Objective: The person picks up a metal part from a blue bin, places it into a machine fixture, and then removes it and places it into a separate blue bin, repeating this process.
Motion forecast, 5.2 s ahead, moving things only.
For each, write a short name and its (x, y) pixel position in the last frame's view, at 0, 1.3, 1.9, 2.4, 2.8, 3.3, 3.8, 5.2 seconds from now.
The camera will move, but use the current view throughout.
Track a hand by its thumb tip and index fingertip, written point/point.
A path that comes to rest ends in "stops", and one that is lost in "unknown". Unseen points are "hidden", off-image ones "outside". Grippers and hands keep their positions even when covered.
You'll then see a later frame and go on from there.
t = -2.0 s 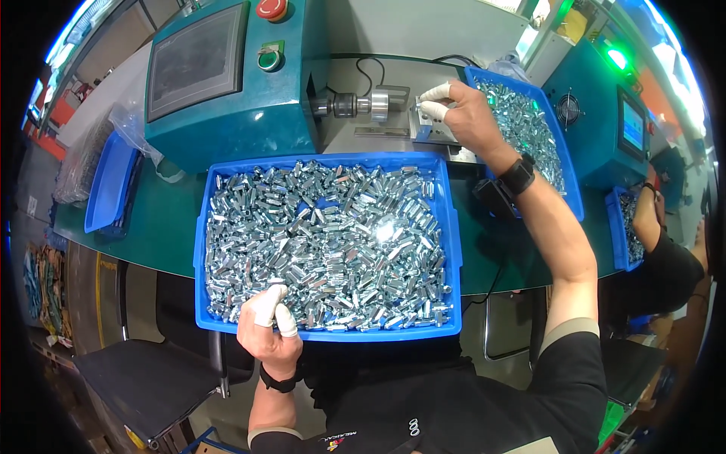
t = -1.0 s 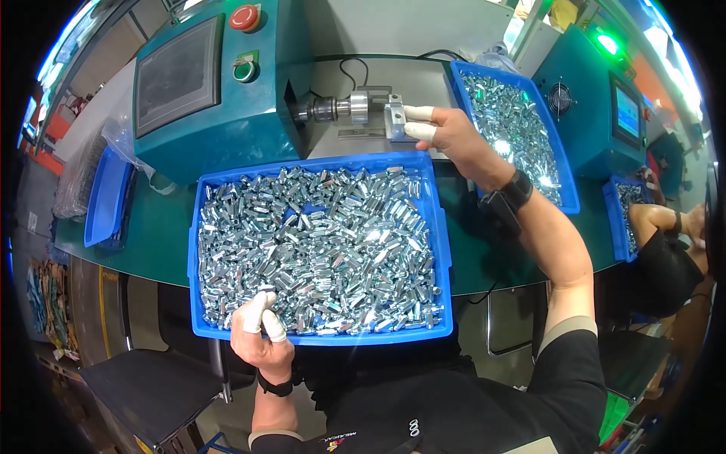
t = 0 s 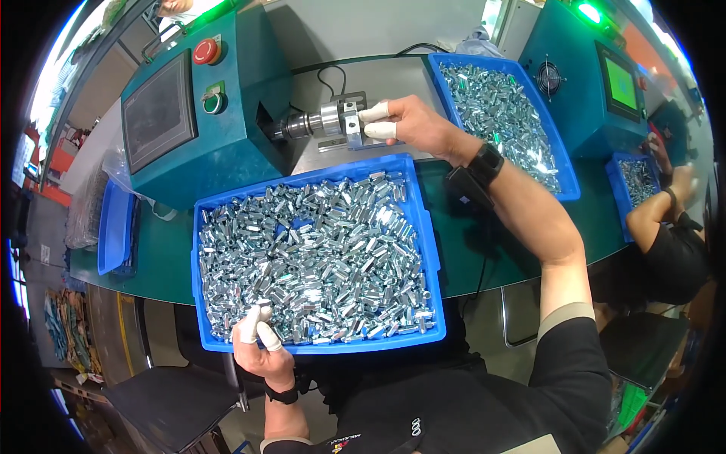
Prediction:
sliding metal fixture block: (352, 125) (350, 125) (377, 127) (382, 120) (382, 120) (382, 120) (382, 120) (365, 123)
small silver metal part: hidden hidden hidden hidden hidden hidden (382, 105) (362, 104)
right hand: (367, 131)/(355, 122) (363, 135)/(354, 121) (370, 104)/(382, 93) (454, 92)/(460, 72) (406, 197)/(403, 189) (412, 204)/(412, 201) (391, 119)/(391, 111) (375, 127)/(369, 116)

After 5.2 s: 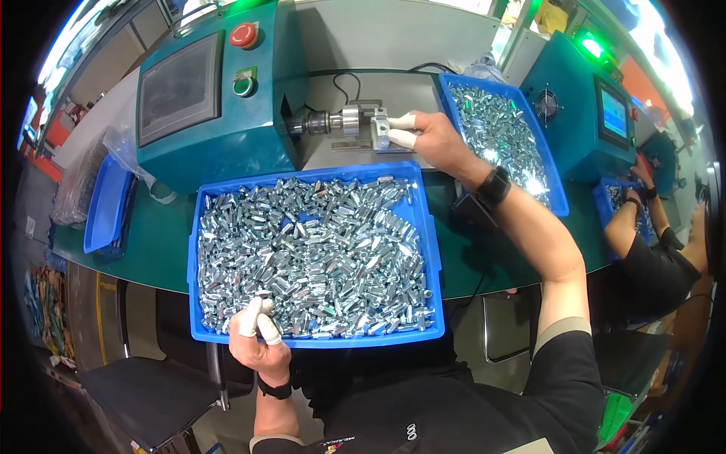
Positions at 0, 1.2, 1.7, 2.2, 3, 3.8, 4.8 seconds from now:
small silver metal part: (379, 111) (363, 116) (390, 115) hidden hidden hidden hidden
small silver metal part: hidden hidden hidden hidden hidden (390, 184) (389, 118)
small silver metal part: (264, 295) (259, 315) (265, 311) (268, 301) (276, 308) (289, 319) (272, 310)
left hand: (260, 313)/(258, 298) (251, 332)/(248, 313) (256, 327)/(253, 310) (260, 314)/(259, 299) (274, 318)/(272, 307) (289, 328)/(287, 317) (270, 320)/(268, 306)
right hand: (389, 134)/(383, 123) (379, 154)/(367, 135) (396, 114)/(396, 122) (382, 109)/(393, 100) (393, 188)/(391, 181) (394, 189)/(394, 177) (400, 128)/(398, 118)

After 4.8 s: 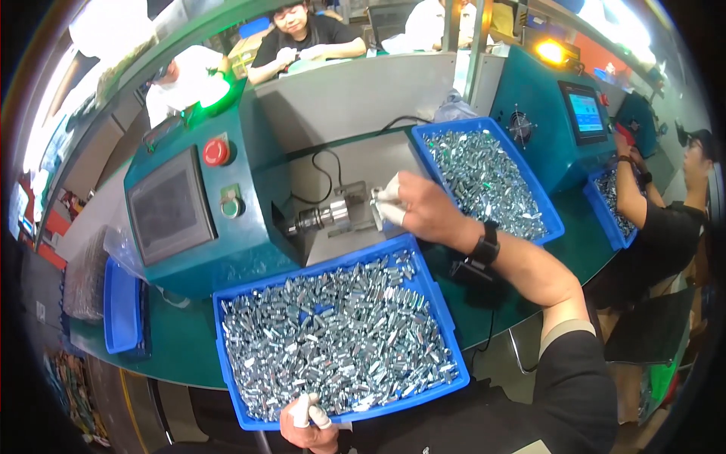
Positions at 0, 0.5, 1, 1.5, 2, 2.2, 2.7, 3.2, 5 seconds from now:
sliding metal fixture block: (379, 212) (382, 214) (380, 210) (377, 211) (381, 213) (380, 210) (365, 216) (357, 213) (380, 214)
small silver metal part: (375, 196) (375, 197) (375, 193) (372, 194) (377, 197) (376, 194) (361, 199) (352, 199) hidden
left hand: (312, 403)/(307, 392) (310, 405)/(307, 393) (308, 407)/(301, 395) (310, 407)/(304, 396) (316, 401)/(312, 390) (315, 410)/(311, 398) (313, 412)/(307, 399) (313, 388)/(310, 374) (311, 395)/(305, 382)
right hand: (388, 204)/(384, 194) (385, 215)/(378, 196) (387, 219)/(377, 205) (391, 223)/(379, 208) (399, 224)/(388, 208) (395, 226)/(384, 208) (382, 231)/(367, 210) (370, 227)/(357, 214) (383, 185)/(390, 168)

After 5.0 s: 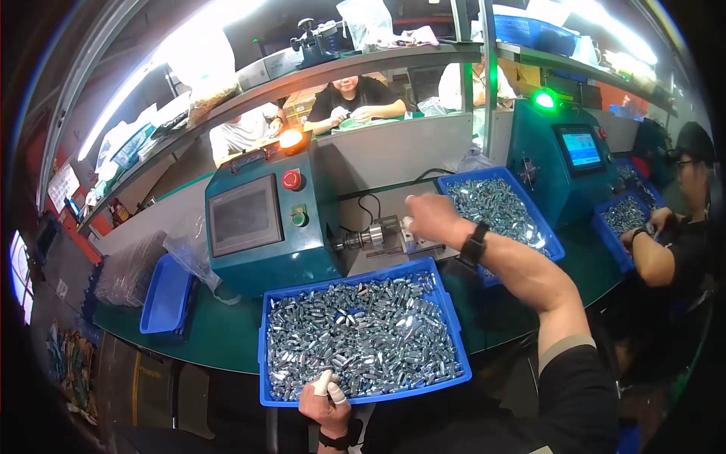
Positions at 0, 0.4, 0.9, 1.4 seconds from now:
black-handled hand tool: hidden hidden (446, 46) (453, 102)
right hand: (408, 221)/(415, 208) (478, 129)/(483, 139) (461, 39)/(462, 49) (487, 120)/(480, 126)

